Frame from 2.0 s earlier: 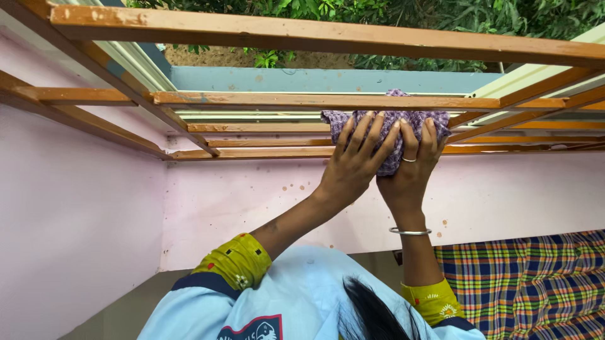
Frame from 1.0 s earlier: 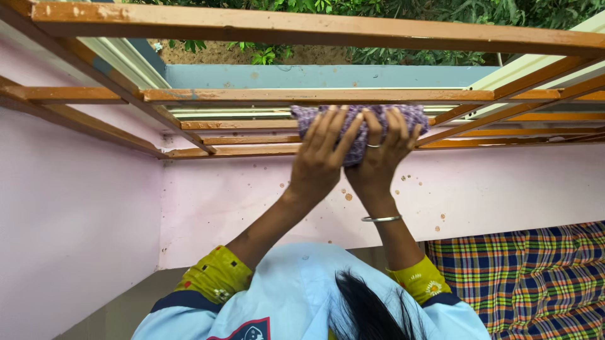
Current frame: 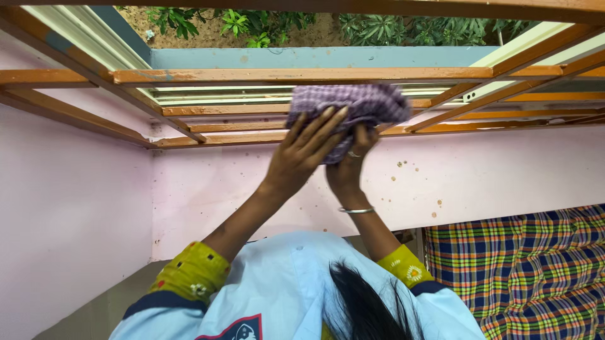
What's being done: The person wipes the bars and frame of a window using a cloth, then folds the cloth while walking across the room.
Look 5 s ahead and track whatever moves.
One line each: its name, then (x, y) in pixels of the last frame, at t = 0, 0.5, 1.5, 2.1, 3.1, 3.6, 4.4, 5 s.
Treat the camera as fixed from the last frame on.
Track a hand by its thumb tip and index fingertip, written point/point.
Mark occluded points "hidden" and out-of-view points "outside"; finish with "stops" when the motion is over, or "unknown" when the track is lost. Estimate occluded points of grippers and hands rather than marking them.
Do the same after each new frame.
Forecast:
purple checkered cloth: (350, 113) (258, 122) (331, 130) (224, 148) (247, 143) (296, 138) (357, 143) (250, 134)
left hand: (320, 146)/(337, 126) (257, 152)/(262, 125) (319, 142)/(327, 117) (226, 175)/(219, 145) (249, 164)/(246, 136) (295, 164)/(294, 132) (364, 169)/(377, 150) (243, 148)/(241, 118)
right hand: (328, 141)/(349, 118) (283, 148)/(272, 125) (337, 136)/(337, 116) (249, 167)/(228, 146) (267, 160)/(253, 136) (303, 159)/(302, 131) (364, 158)/(383, 148) (265, 145)/(252, 116)

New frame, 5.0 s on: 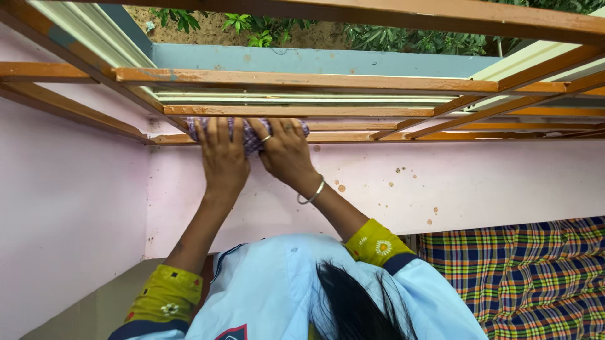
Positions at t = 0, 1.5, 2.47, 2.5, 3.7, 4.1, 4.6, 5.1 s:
purple checkered cloth: (249, 134) (274, 135) (258, 127) (259, 128) (240, 128) (355, 132) (330, 115) (267, 114)
left hand: (240, 148)/(240, 118) (262, 151)/(267, 122) (245, 144)/(243, 111) (245, 144)/(243, 111) (221, 134)/(224, 112) (350, 137)/(357, 113) (313, 123)/(330, 90) (271, 128)/(262, 85)
right hand: (264, 146)/(251, 117) (282, 144)/(283, 121) (255, 130)/(260, 114) (255, 130)/(260, 113) (238, 136)/(232, 113) (361, 137)/(364, 121) (330, 125)/(337, 98) (276, 136)/(279, 99)

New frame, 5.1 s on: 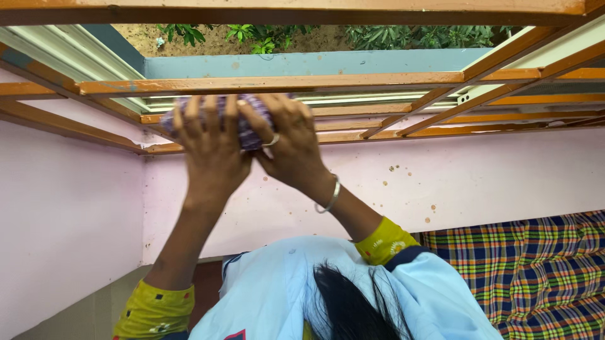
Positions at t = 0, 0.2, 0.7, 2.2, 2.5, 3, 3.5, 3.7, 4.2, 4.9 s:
purple checkered cloth: (238, 120) (348, 116) (199, 125) (322, 140) (301, 139) (262, 142) (297, 136) (230, 142) (327, 136) (235, 141)
left hand: (247, 134)/(231, 93) (331, 128)/(351, 93) (199, 141)/(185, 102) (308, 155)/(327, 122) (285, 152)/(304, 124) (256, 152)/(260, 123) (288, 151)/(290, 121) (227, 155)/(219, 126) (320, 147)/(321, 120) (234, 147)/(225, 127)
right hand: (249, 141)/(245, 105) (348, 128)/(365, 102) (207, 138)/(193, 108) (332, 140)/(337, 121) (311, 141)/(316, 123) (280, 144)/(270, 123) (306, 143)/(300, 120) (241, 146)/(227, 122) (331, 144)/(329, 121) (244, 154)/(234, 127)

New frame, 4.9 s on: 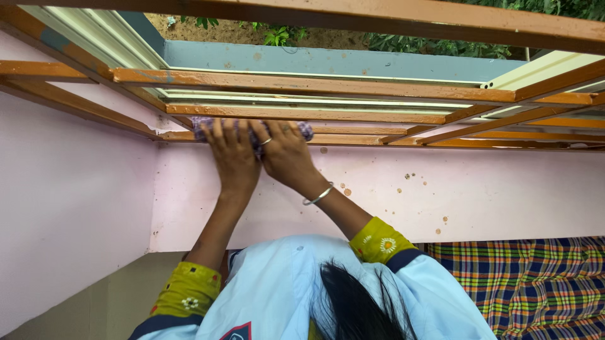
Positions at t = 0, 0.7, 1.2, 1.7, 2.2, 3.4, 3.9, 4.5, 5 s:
purple checkered cloth: (253, 133) (257, 133) (317, 144) (250, 142) (337, 149) (284, 292) (298, 337) outside outside
left hand: (251, 139)/(244, 117) (239, 151)/(246, 123) (312, 163)/(325, 134) (247, 159)/(243, 133) (327, 164)/(343, 140) (321, 273)/(326, 269) (326, 314)/(320, 308) outside outside/(336, 335)
right hand: (261, 147)/(255, 119) (273, 148)/(259, 128) (337, 161)/(332, 139) (255, 160)/(253, 131) (360, 161)/(354, 147) (282, 310)/(303, 298) outside outside outside

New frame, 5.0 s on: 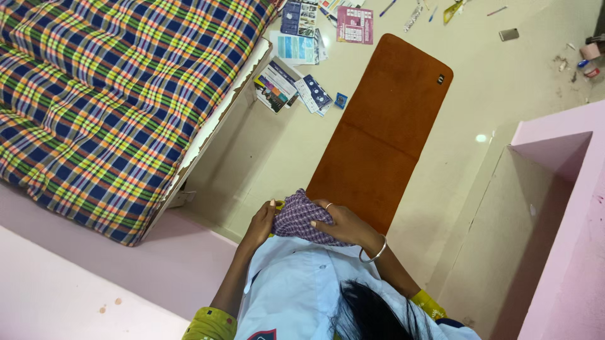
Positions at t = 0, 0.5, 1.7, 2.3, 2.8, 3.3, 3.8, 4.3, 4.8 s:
purple checkered cloth: (304, 219) (367, 200) (498, 80) (546, 76) (573, 55) outside outside outside outside
left hand: (272, 203)/(279, 206) (344, 183)/(339, 190) (403, 71)/(392, 79) (424, 102)/(410, 110) (465, 61)/(452, 71) (503, 14)/(493, 15) outside outside outside
right hand: (311, 224)/(312, 202) (383, 203)/(382, 184) (513, 77)/(507, 78) (566, 66)/(556, 75) (590, 43)/(581, 54) outside outside outside outside

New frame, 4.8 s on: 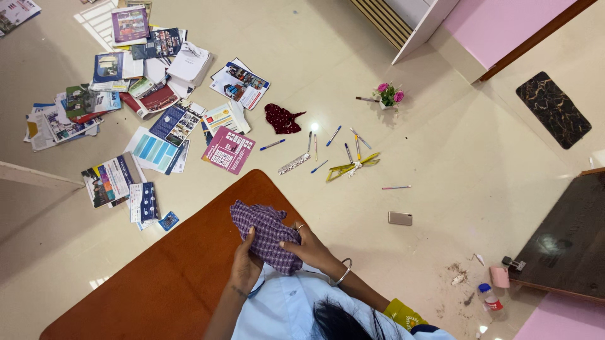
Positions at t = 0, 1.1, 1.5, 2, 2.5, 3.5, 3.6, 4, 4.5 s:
purple checkered cloth: (267, 234) (259, 233) (263, 231) (301, 237) (354, 245) (352, 264) (333, 267) (197, 321) outside
left hand: (249, 230)/(262, 228) (249, 232)/(256, 231) (258, 228)/(255, 225) (290, 234)/(301, 232) (347, 244)/(338, 226) (344, 275)/(329, 244) (324, 281)/(311, 251) (176, 318)/(191, 300) outside
right hand: (281, 244)/(289, 235) (277, 243)/(281, 220) (278, 233)/(291, 207) (308, 237)/(309, 222) (383, 243)/(381, 230) (376, 248)/(357, 242) (354, 249)/(336, 240) (199, 307)/(204, 276) outside

